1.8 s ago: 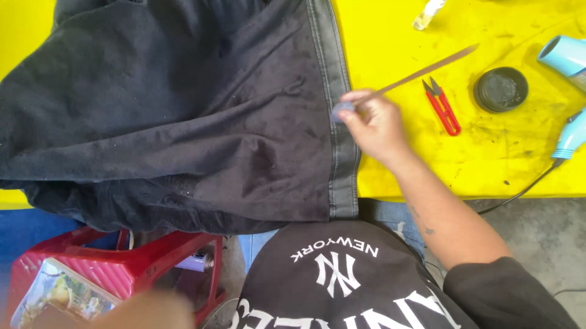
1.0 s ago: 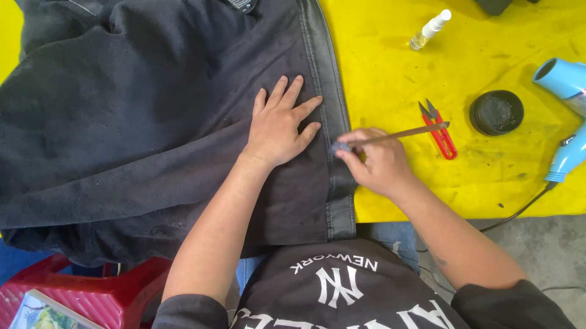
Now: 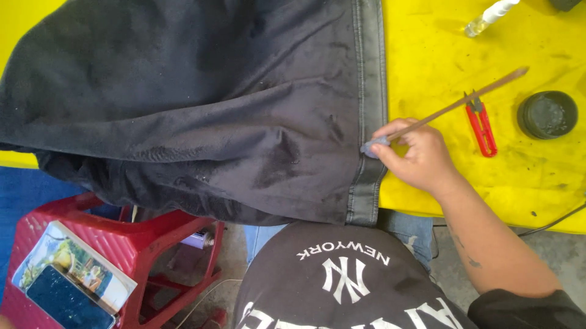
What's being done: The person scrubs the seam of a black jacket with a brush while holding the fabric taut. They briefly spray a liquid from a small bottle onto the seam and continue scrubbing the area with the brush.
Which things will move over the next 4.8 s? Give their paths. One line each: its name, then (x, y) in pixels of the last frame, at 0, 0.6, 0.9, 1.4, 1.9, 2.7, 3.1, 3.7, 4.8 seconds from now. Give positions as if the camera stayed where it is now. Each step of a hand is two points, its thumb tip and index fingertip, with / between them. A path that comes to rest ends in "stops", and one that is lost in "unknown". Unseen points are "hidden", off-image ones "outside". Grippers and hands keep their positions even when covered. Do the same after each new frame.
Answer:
long wooden-handled brush with grey-blue tip: (445, 110) (448, 136) (437, 132) (441, 131) (445, 132) (432, 134) (431, 151) (428, 124) (433, 155)
left hand: (24, 302)/(17, 297) (33, 305)/(33, 314) (60, 289)/(41, 311) (81, 277)/(40, 309) (81, 281)/(37, 312) (274, 186)/(267, 173) (366, 136)/(380, 115) (357, 130)/(377, 108) (357, 127)/(365, 104)
right hand: (374, 146)/(376, 140) (372, 150)/(376, 143) (371, 140)/(374, 134) (372, 144)/(372, 139) (374, 142)/(375, 135) (376, 142)/(378, 134) (387, 162)/(389, 155) (391, 129)/(394, 122) (367, 159)/(368, 150)

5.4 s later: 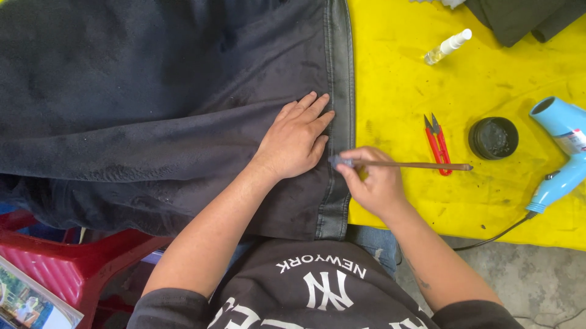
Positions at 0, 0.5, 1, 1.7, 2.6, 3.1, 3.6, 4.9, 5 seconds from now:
long wooden-handled brush with grey-blue tip: (401, 164) (397, 142) (392, 96) (392, 88) (425, 103) (429, 94) (430, 88) (418, 94) (413, 114)
left hand: (323, 139)/(330, 114) (321, 137)/(324, 116) (318, 136)/(320, 118) (318, 135)/(319, 118) (332, 144)/(327, 117) stops
right hand: (340, 165)/(341, 156) (337, 144)/(336, 137) (334, 115)/(334, 108) (336, 123)/(335, 117) (358, 116)/(360, 109) (358, 113)/(362, 102) (360, 123)/(362, 113) (353, 117)/(355, 108) (349, 131)/(350, 120)

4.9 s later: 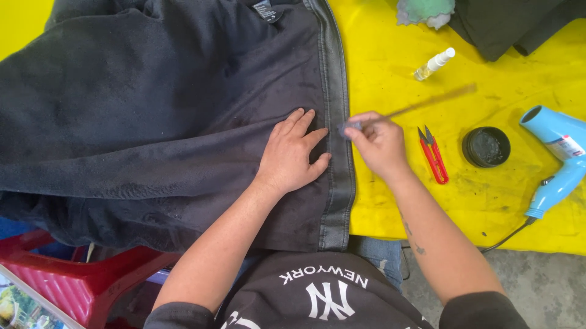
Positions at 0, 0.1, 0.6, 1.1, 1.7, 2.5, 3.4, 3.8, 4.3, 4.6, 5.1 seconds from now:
long wooden-handled brush with grey-blue tip: (407, 109) (405, 127) (407, 126) (404, 102) (405, 97) (389, 113) (401, 74) (384, 68) (381, 84) (388, 95) (388, 83)
left hand: (326, 158)/(323, 133) (324, 156)/(323, 133) (324, 155)/(324, 133) (324, 155)/(323, 133) (324, 154)/(323, 134) (319, 132)/(325, 114) (318, 133)/(319, 120) stops
right hand: (348, 132)/(350, 124) (345, 145)/(346, 135) (347, 136)/(350, 127) (345, 131)/(346, 121) (347, 115)/(347, 105) (339, 146)/(339, 136) (341, 103)/(345, 94) (335, 109)/(335, 98) (335, 127)/(332, 117) (334, 115)/(335, 108) (333, 103)/(335, 97)

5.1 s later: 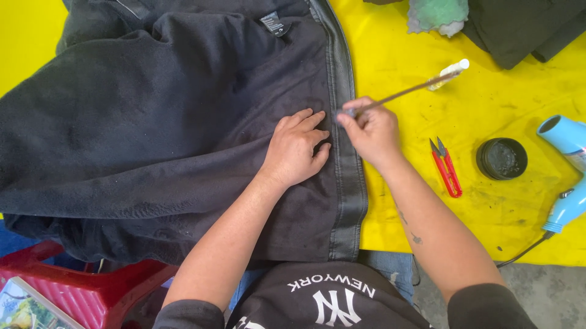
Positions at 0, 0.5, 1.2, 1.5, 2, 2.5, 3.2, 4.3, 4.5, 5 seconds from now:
long wooden-handled brush with grey-blue tip: (398, 95) (394, 87) (389, 87) (405, 72) (408, 74) (408, 100) (389, 123) (435, 122) (457, 127) (441, 140)
black jacket with leather trim: (188, 140) (188, 140) (188, 140) (188, 140) (188, 140) (188, 140) (188, 140) (190, 131) (195, 125) (191, 132)
left hand: (326, 146)/(326, 135) (325, 146)/(326, 134) (328, 147)/(326, 135) (327, 146)/(326, 135) (328, 146)/(326, 135) (329, 146)/(327, 134) (329, 147)/(328, 133) (304, 103)/(302, 106) (305, 64)/(306, 73) (337, 140)/(343, 124)
right hand: (342, 115)/(344, 109) (341, 109)/(342, 101) (338, 121)/(337, 112) (342, 96)/(343, 89) (345, 102)/(346, 93) (348, 123)/(346, 118) (351, 163)/(347, 163) (364, 143)/(366, 139) (381, 130)/(383, 128) (365, 137)/(377, 127)

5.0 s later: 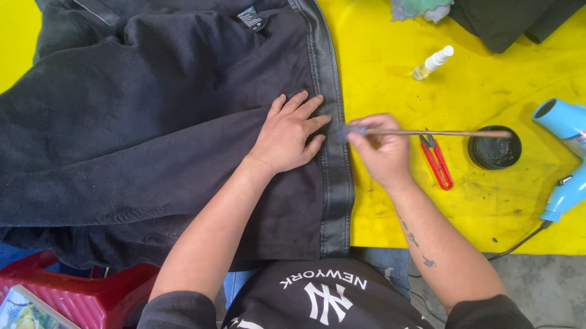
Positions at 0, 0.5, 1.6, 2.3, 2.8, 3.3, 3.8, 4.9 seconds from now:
long wooden-handled brush with grey-blue tip: (426, 133) (384, 172) (402, 139) (381, 163) (384, 182) (388, 182) (410, 185) (403, 209)
left hand: (321, 137)/(327, 120) (319, 135)/(326, 120) (318, 132)/(325, 118) (318, 132)/(325, 118) (319, 132)/(325, 118) (320, 133)/(322, 117) (322, 146)/(322, 137) (315, 181)/(308, 149)
right hand: (348, 132)/(360, 122) (328, 174)/(330, 166) (342, 159)/(343, 150) (332, 191)/(331, 183) (325, 198)/(328, 186) (328, 200)/(331, 189) (344, 182)/(344, 174) (341, 203)/(341, 194)

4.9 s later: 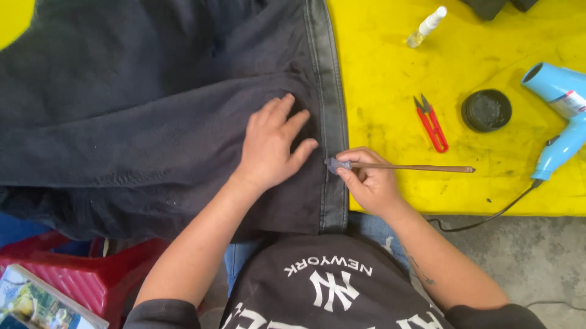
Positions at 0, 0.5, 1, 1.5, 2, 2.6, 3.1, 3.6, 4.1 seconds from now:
long wooden-handled brush with grey-blue tip: (400, 167) (401, 144) (364, 103) (371, 129) (382, 87) (395, 68) (402, 90) (401, 125) (398, 113)
black jacket with leather trim: (171, 108) (172, 106) (177, 93) (180, 95) (176, 98) stops
left hand: (314, 145)/(306, 114) (289, 88)/(280, 85) (273, 30)/(274, 31) (314, 101)/(318, 91) (311, 104)/(312, 92) (309, 102)/(310, 89) (314, 100)/(310, 85) stops
right hand: (340, 166)/(339, 158) (334, 151)/(333, 144) (319, 110)/(319, 104) (320, 122)/(322, 117) (326, 117)/(325, 106) (337, 103)/(336, 95) (343, 134)/(341, 129) (342, 157)/(342, 153) (339, 134)/(341, 133)

